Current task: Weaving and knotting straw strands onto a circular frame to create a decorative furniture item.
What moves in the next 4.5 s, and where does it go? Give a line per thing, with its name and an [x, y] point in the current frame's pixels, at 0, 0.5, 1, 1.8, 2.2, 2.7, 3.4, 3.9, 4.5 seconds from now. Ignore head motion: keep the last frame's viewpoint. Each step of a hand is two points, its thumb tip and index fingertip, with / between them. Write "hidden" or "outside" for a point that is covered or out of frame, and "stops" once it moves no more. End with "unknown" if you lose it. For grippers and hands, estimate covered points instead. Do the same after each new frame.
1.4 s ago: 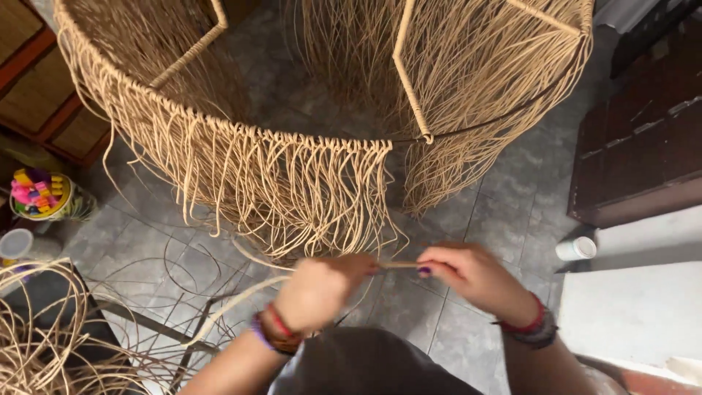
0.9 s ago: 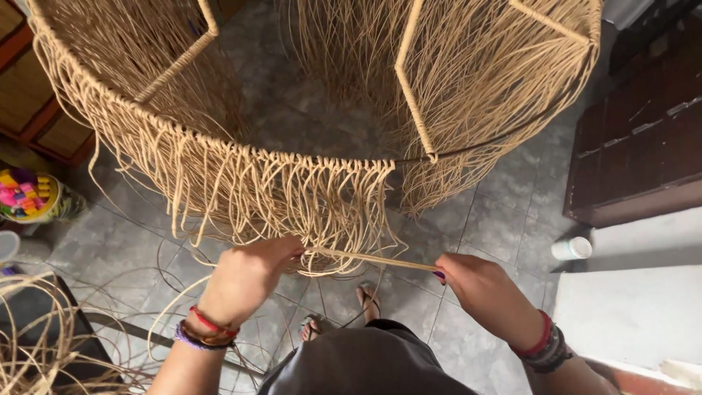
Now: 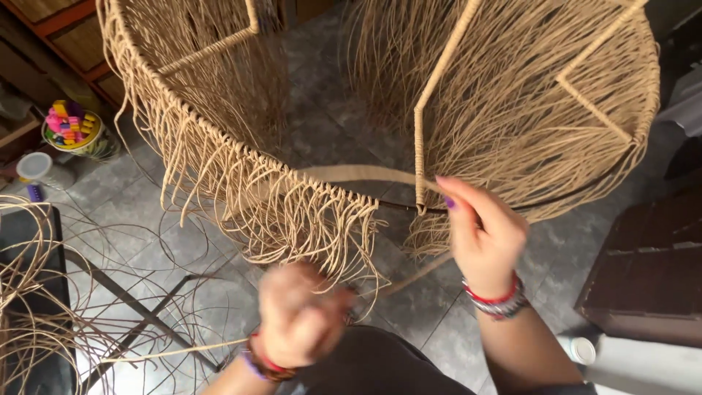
long tan straw strand: [422, 182] [387, 211] [403, 227] [422, 233] [399, 240] [401, 232] [387, 230] [386, 227] [391, 238]
left hand: [332, 284]/[334, 296] [397, 238]/[384, 218] [398, 280]/[398, 274] [413, 217]/[403, 212] [357, 250]/[370, 244] [283, 242]/[277, 251] [246, 246]/[241, 238] [336, 230]/[359, 206] [336, 237]/[367, 215]
right hand: [458, 195]/[445, 185] [393, 199]/[383, 197] [404, 254]/[384, 239] [417, 241]/[422, 230] [405, 247]/[394, 250] [391, 247]/[390, 253] [389, 252]/[382, 253] [389, 256]/[385, 261] [389, 253]/[384, 266]

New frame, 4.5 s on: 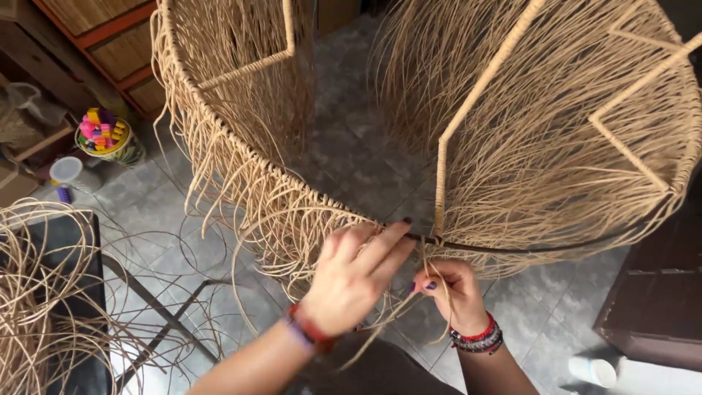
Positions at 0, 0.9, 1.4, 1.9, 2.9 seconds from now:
long tan straw strand: [424, 263] [409, 254] [399, 253] [385, 262] [393, 236]
left hand: [372, 261]/[404, 242] [362, 252]/[382, 239] [372, 264]/[373, 244] [369, 288]/[391, 256] [385, 144]/[371, 188]
right hand: [421, 278]/[415, 289] [408, 267]/[400, 281] [399, 267]/[390, 283] [391, 264]/[391, 270] [399, 253]/[381, 256]

